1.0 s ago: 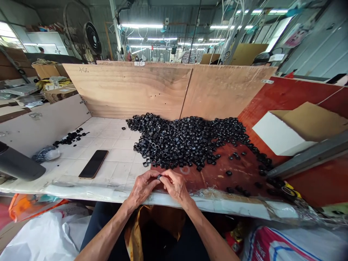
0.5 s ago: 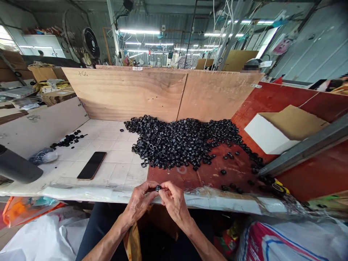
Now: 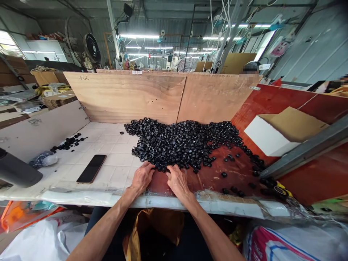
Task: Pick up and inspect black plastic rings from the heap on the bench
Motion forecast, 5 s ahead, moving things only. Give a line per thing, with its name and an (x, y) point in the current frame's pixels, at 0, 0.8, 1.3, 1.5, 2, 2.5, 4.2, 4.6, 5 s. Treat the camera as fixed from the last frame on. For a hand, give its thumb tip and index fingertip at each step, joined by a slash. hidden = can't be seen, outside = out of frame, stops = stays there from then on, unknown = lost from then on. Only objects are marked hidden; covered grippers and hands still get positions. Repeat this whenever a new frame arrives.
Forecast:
black plastic ring: hidden (155, 173) (162, 173) (162, 174) (161, 175) (161, 175) (169, 194) (161, 174) (160, 173)
black plastic ring: hidden (165, 173) (164, 173) (164, 173) (163, 174) (162, 175) (171, 193) (162, 174) (161, 174)
left hand: (185, 170)/(189, 167) (186, 177)/(190, 172) (192, 178)/(192, 173) (193, 179)/(192, 175) (193, 180)/(193, 176) (192, 179)/(192, 176) (193, 183)/(192, 177) (191, 178)/(192, 175) (191, 178)/(192, 175)
right hand: (204, 174)/(200, 170) (199, 177)/(195, 173) (196, 177)/(193, 174) (196, 176)/(194, 172) (196, 175)/(196, 182) (195, 178)/(192, 174) (194, 179)/(191, 178) (195, 176)/(193, 177) (195, 176)/(195, 179)

